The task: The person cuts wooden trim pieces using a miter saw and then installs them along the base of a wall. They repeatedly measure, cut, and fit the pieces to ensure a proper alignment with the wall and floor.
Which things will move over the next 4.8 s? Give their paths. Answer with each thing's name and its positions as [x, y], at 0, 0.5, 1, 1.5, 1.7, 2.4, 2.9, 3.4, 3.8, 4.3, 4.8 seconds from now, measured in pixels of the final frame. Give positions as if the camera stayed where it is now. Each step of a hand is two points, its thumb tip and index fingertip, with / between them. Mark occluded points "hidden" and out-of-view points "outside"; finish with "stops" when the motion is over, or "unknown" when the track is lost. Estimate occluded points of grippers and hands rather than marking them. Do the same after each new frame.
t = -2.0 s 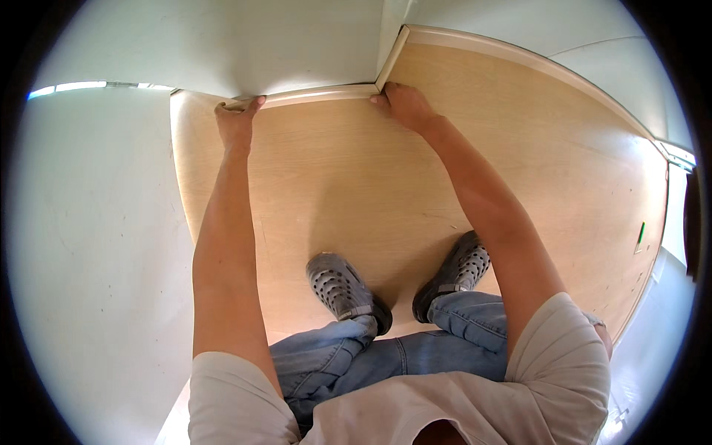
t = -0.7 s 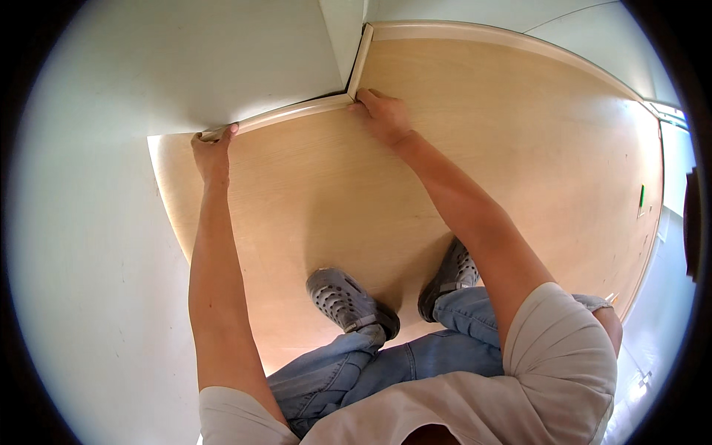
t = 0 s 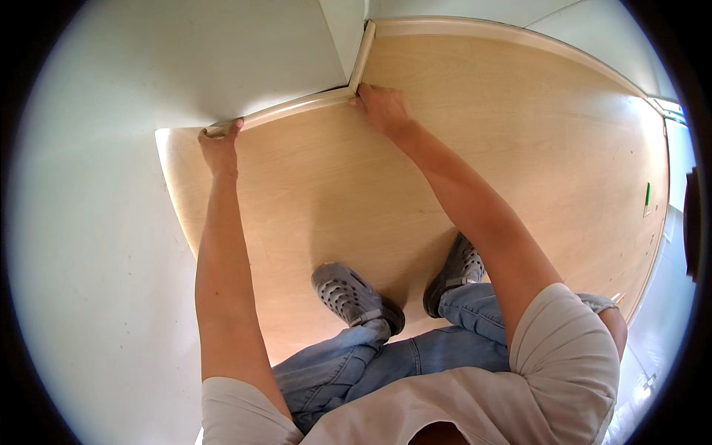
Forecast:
small red pencil: hidden hidden hidden hidden hidden hidden hidden hidden [341, 119] [243, 137] [239, 129]
left hand: [242, 119]/[213, 128] [241, 121]/[204, 131] [240, 121]/[206, 130] [233, 125]/[211, 133] [250, 117]/[240, 122] [310, 99]/[291, 112] [308, 100]/[296, 104] [323, 93]/[295, 102] [329, 91]/[291, 105] [317, 88]/[283, 106] [311, 92]/[292, 103]
right hand: [352, 99]/[365, 98] [351, 101]/[363, 98] [359, 107]/[363, 111] [345, 106]/[358, 110] [345, 103]/[357, 108] [343, 124]/[353, 128] [349, 100]/[363, 103] [366, 95]/[372, 99] [334, 100]/[327, 107] [227, 142]/[227, 133] [229, 133]/[228, 122]

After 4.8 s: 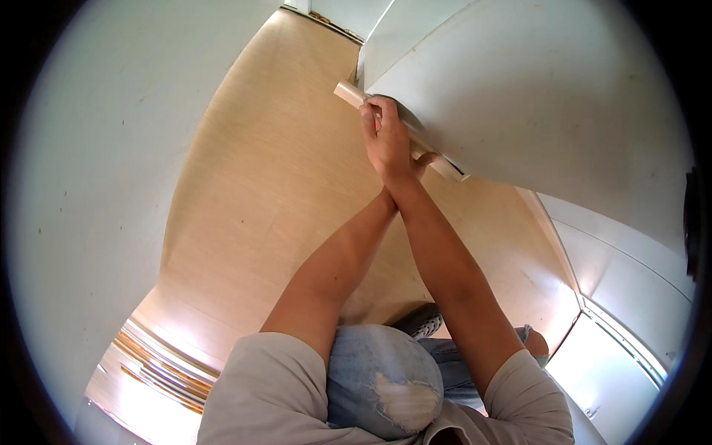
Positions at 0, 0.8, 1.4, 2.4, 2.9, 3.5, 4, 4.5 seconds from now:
short beige trim piece: [404, 132] [404, 132] [405, 133] [400, 132] [397, 131] [334, 194] [387, 243] outside
small red pencil: [376, 117] [374, 115] hidden hidden [473, 305] [481, 326] hidden hidden
left hand: [437, 151]/[402, 133] [425, 143]/[409, 130] [415, 143]/[404, 131] [429, 154]/[398, 136] [405, 148]/[407, 138] [332, 191]/[340, 181] [404, 247]/[405, 234] outside
right hand: [365, 109]/[373, 102] [364, 108]/[372, 102] [358, 114]/[364, 108] [477, 305]/[476, 292] [480, 326]/[483, 311] [481, 353]/[484, 336] [472, 294]/[476, 283] outside

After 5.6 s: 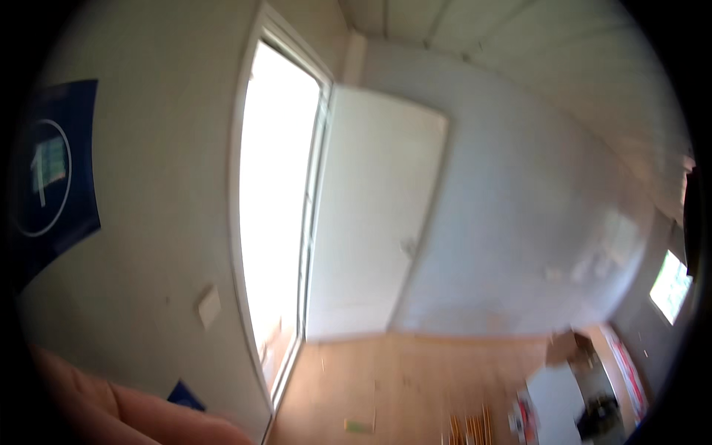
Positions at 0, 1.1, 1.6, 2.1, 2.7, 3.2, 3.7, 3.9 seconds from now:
short beige trim piece: hidden [348, 331] [296, 307] [236, 286] [201, 323] [186, 342] stops
small red pencil: hidden [371, 322] [313, 295] [245, 273] [207, 309] [191, 331] stops
left hand: outside/[375, 438] [310, 365]/[303, 365] [274, 330]/[268, 334] [239, 314]/[235, 322] [200, 355]/[199, 361] [199, 360]/[196, 366] [200, 367]/[197, 370] [188, 376]/[185, 378]
right hand: outside [370, 335]/[372, 329] [314, 306]/[315, 301] [250, 280]/[248, 277] [212, 315]/[210, 312] [195, 338]/[192, 334] stops

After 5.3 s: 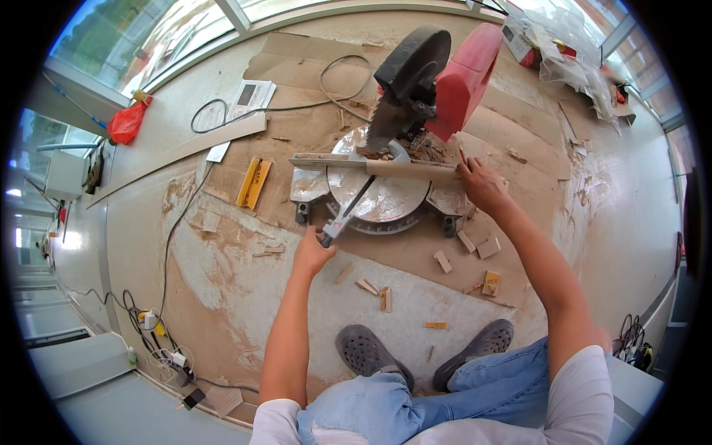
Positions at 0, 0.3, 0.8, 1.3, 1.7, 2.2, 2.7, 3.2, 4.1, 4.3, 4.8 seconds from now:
short beige trim piece: [434, 172] [433, 175] [438, 174] [448, 176] hidden hidden hidden hidden [445, 180] [442, 181] [431, 174]
red miter saw: [395, 139] [395, 138] [414, 150] [407, 169] [417, 175] [414, 174] [418, 180] [375, 167] [380, 147] [400, 158] [408, 149]
left hand: [335, 248]/[318, 228] [267, 211]/[260, 201] [507, 51]/[497, 35] [489, 82]/[476, 62] [506, 80]/[495, 62] [510, 93]/[501, 75] [492, 101]/[484, 83] [450, 138]/[446, 118] [404, 194]/[409, 156] [473, 89]/[465, 80] [484, 48]/[478, 48]

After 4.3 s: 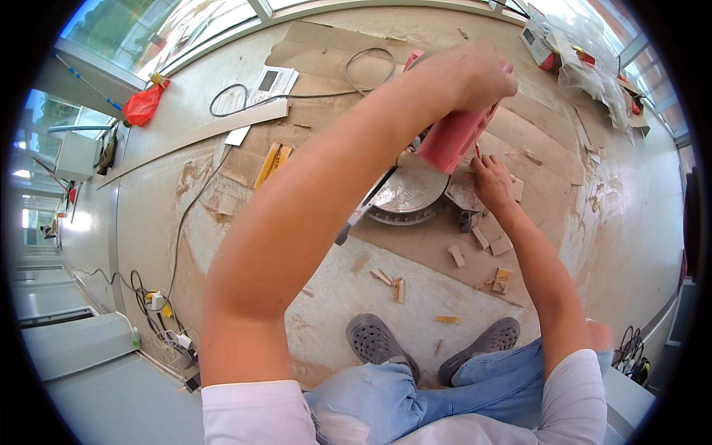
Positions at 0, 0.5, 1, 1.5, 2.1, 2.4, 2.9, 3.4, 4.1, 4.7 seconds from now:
short beige trim piece: [458, 176] [448, 168] [450, 167] [453, 171] [456, 170] [443, 165] [592, 234] hidden hidden hidden
long beige trim board with yellow backing: [184, 139] [184, 139] [184, 139] [184, 139] [176, 140] [162, 201] [100, 273] hidden hidden hidden
left hand: [496, 86]/[488, 77] [507, 48]/[501, 48] [231, 138]/[236, 141] [279, 120]/[279, 119] [244, 112]/[251, 112] [228, 212]/[230, 205] [195, 370]/[208, 355] unknown
right hand: [466, 175]/[473, 166] [465, 175]/[472, 166] [469, 177]/[474, 168] [477, 182]/[482, 172] [477, 180]/[483, 170] [476, 178]/[478, 168] [618, 238]/[617, 225] unknown

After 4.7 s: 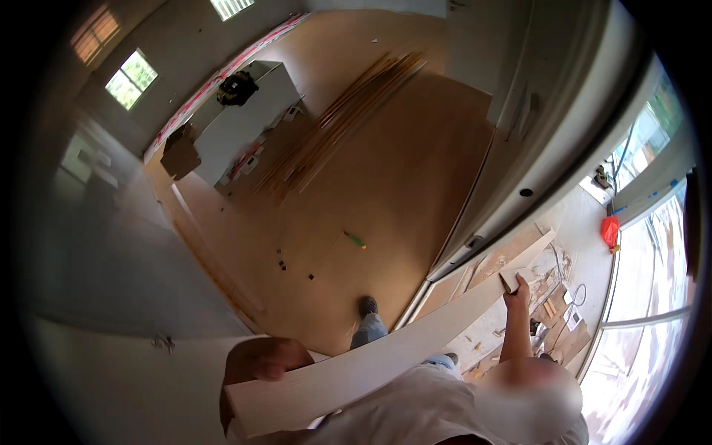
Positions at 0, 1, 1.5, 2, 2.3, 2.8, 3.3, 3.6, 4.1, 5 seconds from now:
short beige trim piece: [516, 273] [415, 268] [394, 244] [340, 128] [346, 84] [381, 38] [422, 65] [414, 94] [449, 85] [436, 70]
long beige trim board with yellow backing: [428, 334] [343, 196] [283, 106] [277, 43] [289, 18] [332, 3] outside outside outside outside
left hand: [294, 384]/[311, 387] [228, 121]/[232, 128] [220, 49]/[222, 54] [268, 39]/[279, 37] [284, 13]/[290, 7] outside outside outside outside outside
right hand: [523, 275]/[520, 272] [419, 263]/[415, 266] [398, 242]/[399, 244] [332, 126]/[339, 127] [347, 79]/[348, 85] [383, 35]/[381, 39] [415, 64]/[422, 68] [410, 92]/[412, 97] [446, 81]/[447, 87] [430, 67]/[431, 70]

